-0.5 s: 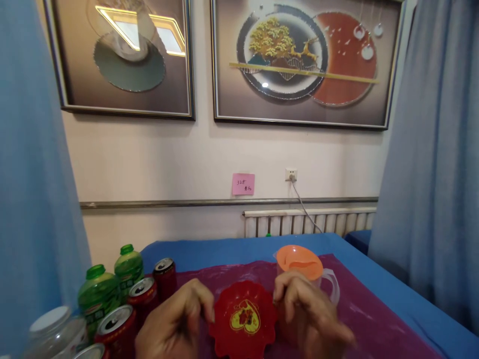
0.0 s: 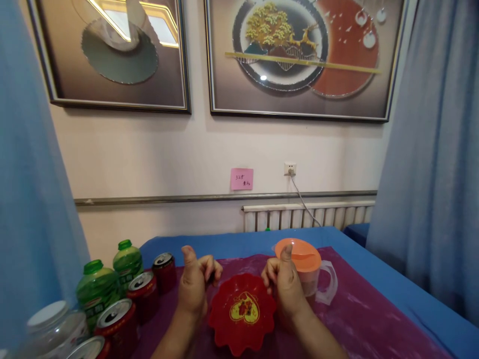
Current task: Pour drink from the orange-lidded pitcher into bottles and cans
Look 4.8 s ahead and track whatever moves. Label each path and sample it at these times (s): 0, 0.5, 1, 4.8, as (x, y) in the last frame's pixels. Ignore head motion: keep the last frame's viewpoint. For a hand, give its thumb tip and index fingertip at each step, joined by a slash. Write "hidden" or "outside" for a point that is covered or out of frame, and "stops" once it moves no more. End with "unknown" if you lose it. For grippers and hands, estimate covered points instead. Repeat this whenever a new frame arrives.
left hand: (186, 246)/(207, 281) (188, 246)/(208, 282) (187, 245)/(206, 282) outside
right hand: (289, 250)/(272, 285) (289, 249)/(272, 286) (289, 252)/(272, 289) outside

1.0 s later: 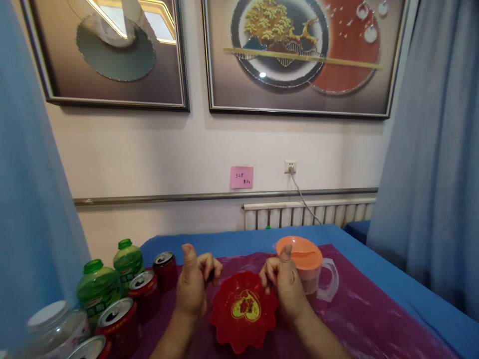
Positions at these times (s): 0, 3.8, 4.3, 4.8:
green drink can: hidden outside outside (262, 299)
left hand: (187, 244)/(206, 281) outside outside (280, 309)/(258, 282)
right hand: (290, 250)/(273, 287) outside outside (265, 327)/(274, 291)

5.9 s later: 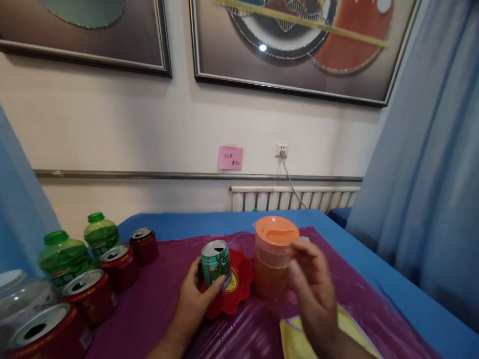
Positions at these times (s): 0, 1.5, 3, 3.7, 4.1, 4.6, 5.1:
orange pitcher lid: (277, 231) (256, 235) (251, 253) (249, 256) (248, 260) stops
clear plastic pitcher: (274, 266) (272, 265) (276, 282) (275, 284) stops
green drink can: (216, 265) (222, 277) (222, 284) (222, 287) stops
left hand: (224, 273)/(211, 256) (225, 291)/(218, 261) (227, 302)/(224, 269) (227, 306)/(225, 275) stops
right hand: (293, 264)/(296, 246) (279, 222)/(289, 237) (271, 234)/(285, 247) (270, 236)/(285, 248) (268, 238)/(284, 250) stops

